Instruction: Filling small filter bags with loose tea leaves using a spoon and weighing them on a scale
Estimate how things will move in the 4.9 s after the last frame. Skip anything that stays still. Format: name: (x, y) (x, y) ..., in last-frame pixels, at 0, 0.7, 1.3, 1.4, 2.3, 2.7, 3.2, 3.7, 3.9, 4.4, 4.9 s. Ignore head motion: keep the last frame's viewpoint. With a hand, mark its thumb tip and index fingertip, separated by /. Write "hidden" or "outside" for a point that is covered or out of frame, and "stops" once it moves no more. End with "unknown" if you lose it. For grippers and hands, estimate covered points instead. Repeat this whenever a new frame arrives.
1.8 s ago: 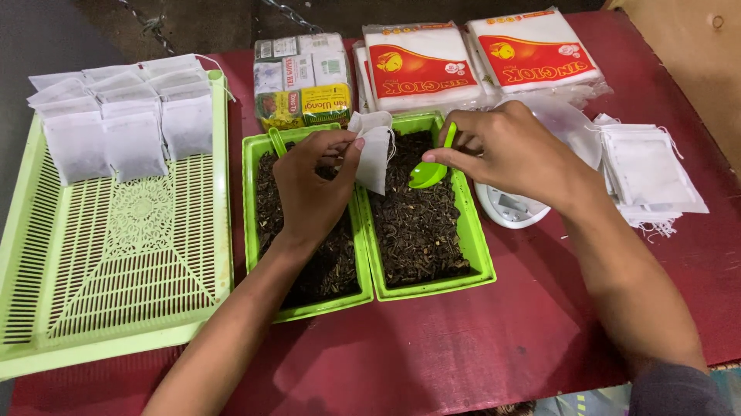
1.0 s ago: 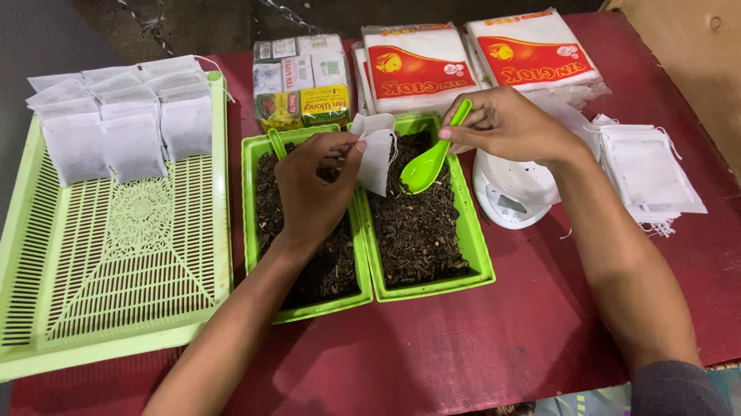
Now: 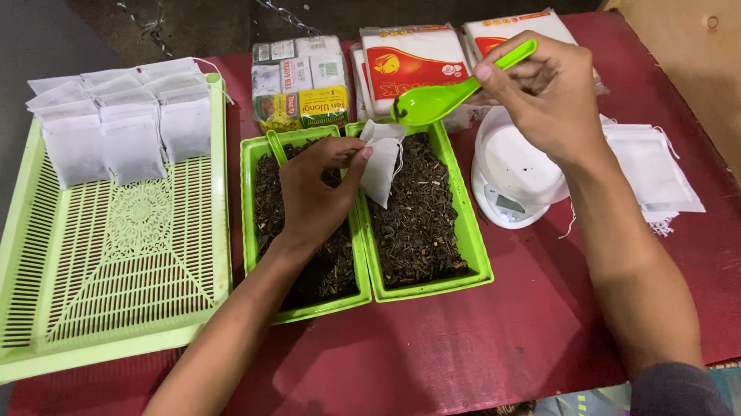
green plastic spoon: (454, 92) (439, 128) (399, 146) (398, 143) (405, 141) (427, 117) (444, 94) (405, 116) (397, 129) (394, 146) (397, 157)
white drawstring filter bag: (380, 161) (385, 172) (381, 169) (381, 171) (383, 167) (382, 166) (360, 143) stops
left hand: (366, 151)/(366, 149) (379, 164)/(382, 158) (380, 162)/(381, 160) (382, 165)/(378, 153) (373, 156)/(375, 153) (372, 156)/(374, 154) (343, 133)/(339, 126) (336, 127)/(341, 112) (335, 129)/(339, 113) (336, 129)/(341, 116) (341, 134)/(346, 120)
right hand: (476, 69)/(483, 70) (450, 110)/(457, 113) (412, 175)/(404, 156) (412, 168)/(403, 157) (413, 157)/(411, 146) (446, 106)/(450, 102) (455, 85)/(466, 82) (422, 114)/(417, 105) (411, 123)/(406, 115) (408, 138)/(405, 133) (410, 146)/(409, 140)

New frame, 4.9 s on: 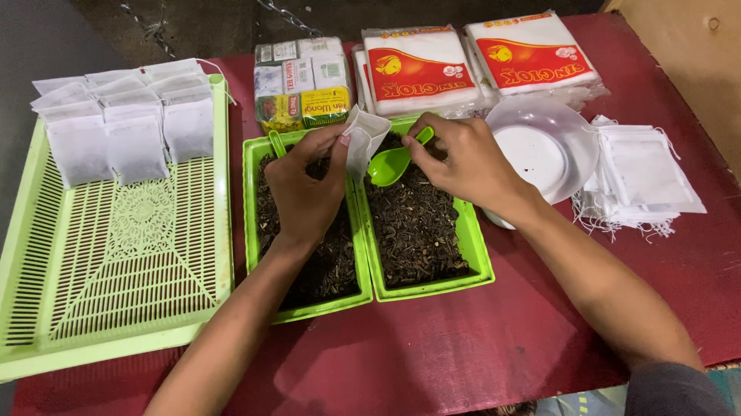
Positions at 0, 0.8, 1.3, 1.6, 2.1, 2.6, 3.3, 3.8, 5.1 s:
green plastic spoon: (398, 158) (403, 160) (433, 123) (451, 104) (450, 123) (431, 137) (411, 131) (444, 107) (447, 169)
white drawstring filter bag: (362, 142) (371, 154) (377, 156) (379, 161) (381, 168) (390, 174) (381, 161) stops
left hand: (343, 135)/(348, 121) (352, 141)/(360, 128) (363, 147)/(367, 141) (367, 151)/(368, 141) (375, 158)/(378, 149) (386, 168)/(390, 160) (374, 157)/(378, 148) (364, 148)/(365, 143) (365, 151)/(367, 148)
right hand: (411, 147)/(411, 141) (417, 143)/(411, 145) (442, 101)/(441, 104) (471, 67)/(476, 76) (463, 85)/(473, 97) (432, 122)/(453, 121) (416, 157)/(426, 134) (456, 101)/(474, 92) (441, 158)/(477, 148)

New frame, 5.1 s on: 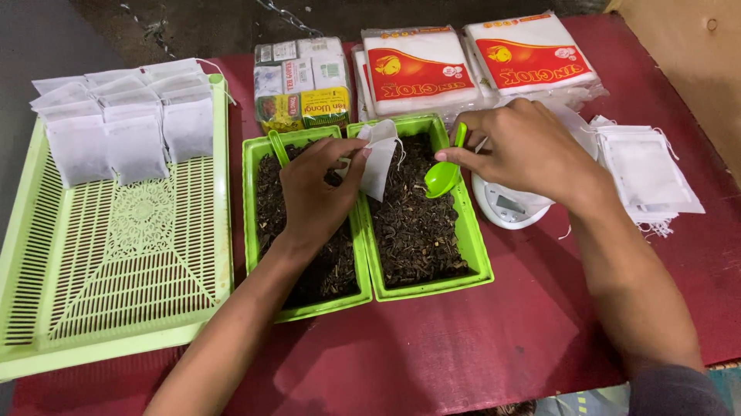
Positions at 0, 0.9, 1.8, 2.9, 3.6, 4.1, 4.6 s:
green plastic spoon: (447, 169) (458, 105) (433, 126) (434, 106) (434, 112) (432, 114) (440, 119)
white drawstring filter bag: (377, 157) (382, 162) (387, 174) (386, 165) (385, 168) (384, 173) (375, 158)
left hand: (365, 152)/(367, 148) (371, 153)/(371, 152) (376, 161)/(376, 153) (373, 154)/(382, 148) (375, 152)/(380, 146) (374, 154)/(378, 148) (362, 144)/(362, 142)
right hand: (440, 158)/(476, 148) (477, 81)/(482, 82) (442, 136)/(453, 112) (448, 103)/(455, 96) (451, 114)/(461, 101) (448, 113)/(458, 103) (443, 108)/(450, 103)

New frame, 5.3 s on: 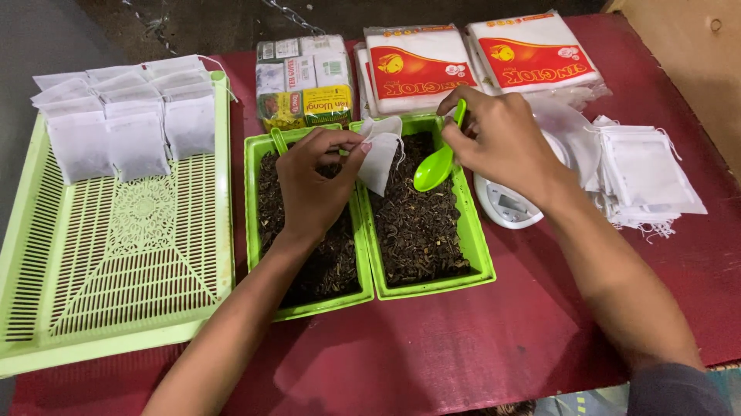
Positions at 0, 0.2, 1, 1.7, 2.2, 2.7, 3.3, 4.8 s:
green plastic spoon: (441, 157) (433, 156) (475, 103) (410, 136) (455, 97) (457, 142) (455, 139) (425, 133)
white drawstring filter bag: (377, 154) (380, 153) (388, 161) (388, 168) (385, 154) (385, 155) (387, 156) (393, 173)
left hand: (366, 141)/(364, 134) (364, 142)/(364, 134) (378, 152)/(378, 145) (381, 155)/(381, 150) (374, 151)/(374, 147) (373, 151)/(373, 148) (374, 150)/(374, 149) (383, 159)/(385, 154)
right hand: (447, 138)/(442, 122) (442, 135)/(436, 123) (495, 58)/(498, 63) (420, 150)/(423, 140) (472, 79)/(474, 77) (467, 113)/(466, 87) (464, 112)/(460, 107) (432, 137)/(441, 124)

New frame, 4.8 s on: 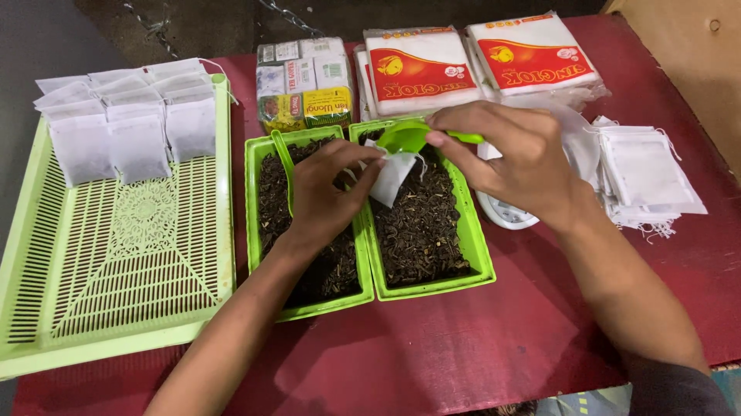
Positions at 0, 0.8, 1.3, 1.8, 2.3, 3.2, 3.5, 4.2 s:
green plastic spoon: (421, 135) (446, 169) (439, 169) (427, 167) (419, 175) (418, 135) (393, 139) (432, 125)
white drawstring filter bag: (391, 174) (378, 157) (380, 157) (381, 157) (383, 158) (385, 174) (386, 168) (370, 144)
left hand: (381, 161)/(382, 156) (365, 147)/(365, 145) (366, 148)/(368, 144) (367, 148)/(369, 143) (367, 150)/(369, 144) (383, 162)/(383, 159) (378, 157)/(378, 153) (353, 140)/(353, 140)
right hand: (429, 139)/(438, 127) (445, 142)/(442, 129) (443, 145)/(437, 130) (430, 143)/(425, 133) (421, 148)/(411, 141) (431, 123)/(432, 110) (415, 166)/(404, 154) (443, 100)/(448, 99)

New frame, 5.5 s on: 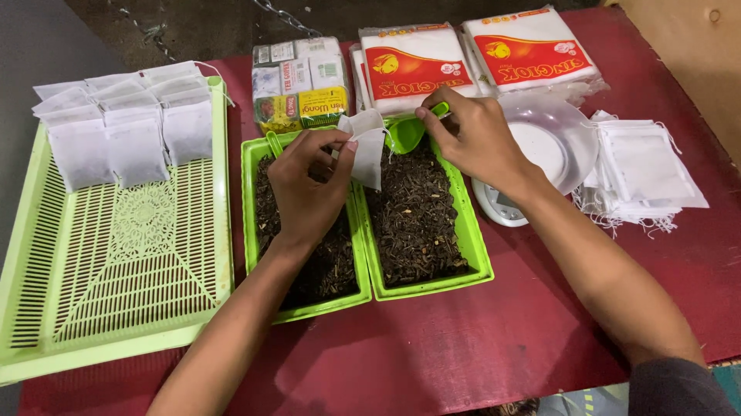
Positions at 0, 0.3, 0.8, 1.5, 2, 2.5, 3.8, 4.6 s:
green plastic spoon: (412, 127) (413, 129) (419, 131) (440, 89) (435, 102) (418, 117) (415, 126) (417, 132)
white drawstring filter bag: (366, 148) (368, 149) (369, 148) (373, 147) (378, 160) (378, 164) (361, 147) (365, 152)
left hand: (347, 140)/(347, 135) (349, 141)/(350, 135) (347, 141)/(352, 134) (358, 149)/(354, 149) (367, 154)/(365, 154) (366, 153)/(364, 152) (337, 135)/(338, 129) (343, 139)/(345, 133)
right hand: (425, 116)/(424, 113) (429, 127)/(422, 114) (431, 126)/(423, 119) (465, 75)/(463, 68) (453, 96)/(454, 87) (436, 130)/(436, 102) (432, 132)/(430, 124) (435, 134)/(434, 125)

